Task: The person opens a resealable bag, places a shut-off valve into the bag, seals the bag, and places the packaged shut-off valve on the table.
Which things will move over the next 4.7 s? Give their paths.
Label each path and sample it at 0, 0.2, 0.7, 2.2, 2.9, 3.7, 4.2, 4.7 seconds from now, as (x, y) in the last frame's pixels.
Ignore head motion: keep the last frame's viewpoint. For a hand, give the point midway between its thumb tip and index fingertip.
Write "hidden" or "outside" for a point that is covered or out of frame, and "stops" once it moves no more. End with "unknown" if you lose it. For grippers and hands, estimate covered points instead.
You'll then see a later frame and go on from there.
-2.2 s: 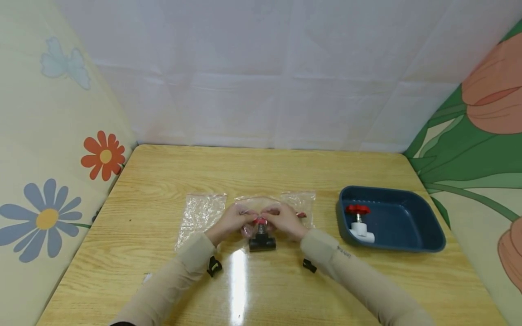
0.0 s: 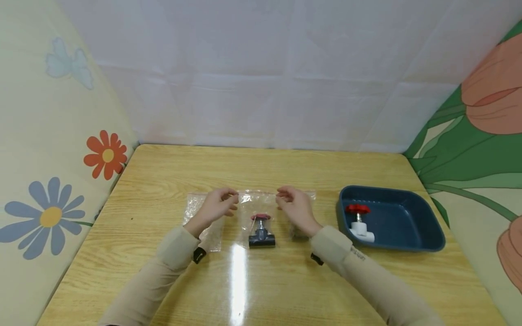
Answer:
clear resealable plastic bag: (203, 221) (203, 221) (203, 221) (203, 221) (203, 222) (201, 223) (203, 221) (214, 223)
left hand: (240, 197) (245, 200) (245, 202) (189, 204) (186, 221) (183, 214) (184, 211) (195, 212)
right hand: (279, 196) (274, 199) (273, 201) (220, 215) (217, 216) (218, 217) (224, 211) (235, 212)

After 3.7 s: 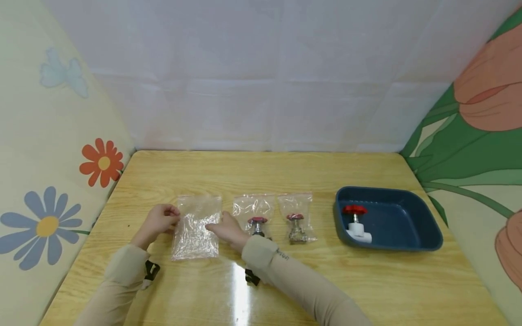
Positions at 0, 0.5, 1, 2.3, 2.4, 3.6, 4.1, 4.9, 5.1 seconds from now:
clear resealable plastic bag: (197, 227) (199, 225) (210, 228) (253, 235) stops
left hand: (180, 219) (180, 217) (191, 217) (233, 218) (234, 218) (246, 226) (248, 226) (248, 217) (246, 215)
right hand: (215, 221) (220, 215) (231, 216) (273, 228) (274, 229) (267, 227) (259, 229) (257, 240) (255, 244)

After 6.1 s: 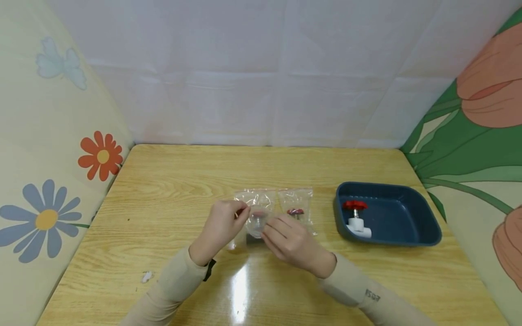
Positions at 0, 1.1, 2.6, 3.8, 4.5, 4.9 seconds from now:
clear resealable plastic bag: (256, 233) (260, 231) (266, 233) (283, 240) stops
left hand: (250, 213) (247, 213) (257, 218) (273, 230) stops
right hand: (265, 234) (319, 195) (355, 205) (355, 212) (359, 208) (362, 197)

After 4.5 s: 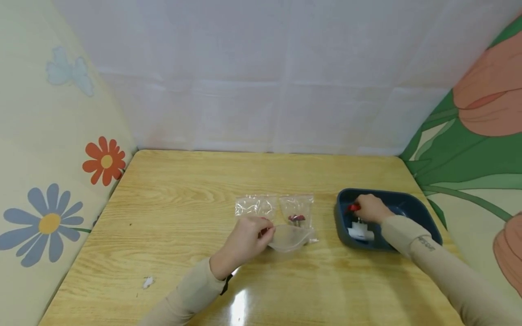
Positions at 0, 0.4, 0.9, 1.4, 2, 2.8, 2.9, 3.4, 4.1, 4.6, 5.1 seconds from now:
clear resealable plastic bag: (285, 244) (287, 242) (295, 241) stops
white shut-off valve with red handwheel: (359, 224) (360, 215) (365, 208) (363, 201) (353, 195) (328, 196) (323, 197) (310, 203) (306, 206) (302, 213) (302, 220)
left hand: (277, 233) (276, 232) (286, 230) (289, 228) (288, 226) (288, 221) stops
right hand: (360, 214) (362, 203) (370, 194) (370, 185) (359, 179) (334, 181) (330, 182) (316, 187) (313, 192) (308, 200) (304, 209)

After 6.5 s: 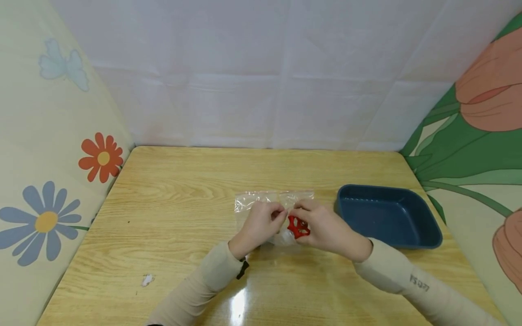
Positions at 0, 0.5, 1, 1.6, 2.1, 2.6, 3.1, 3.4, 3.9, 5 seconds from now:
white shut-off valve with red handwheel: (292, 232) (289, 237) (287, 241) (288, 243) stops
right hand: (295, 229) (293, 232) (292, 233) (294, 237) (293, 240) (303, 244) (313, 234) (314, 229) (315, 233) (316, 229)

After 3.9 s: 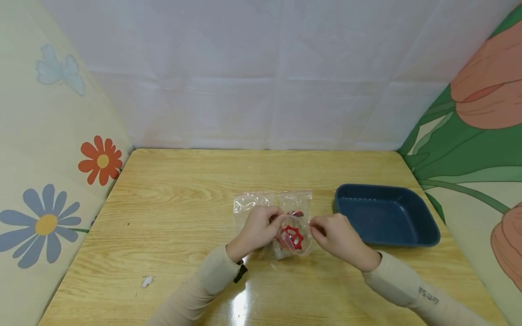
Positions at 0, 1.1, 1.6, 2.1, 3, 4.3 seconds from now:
left hand: (288, 222) (286, 222) (282, 239) (280, 243) (282, 240) (287, 235)
right hand: (313, 232) (314, 227) (315, 226) (313, 224) (296, 241) (297, 236)

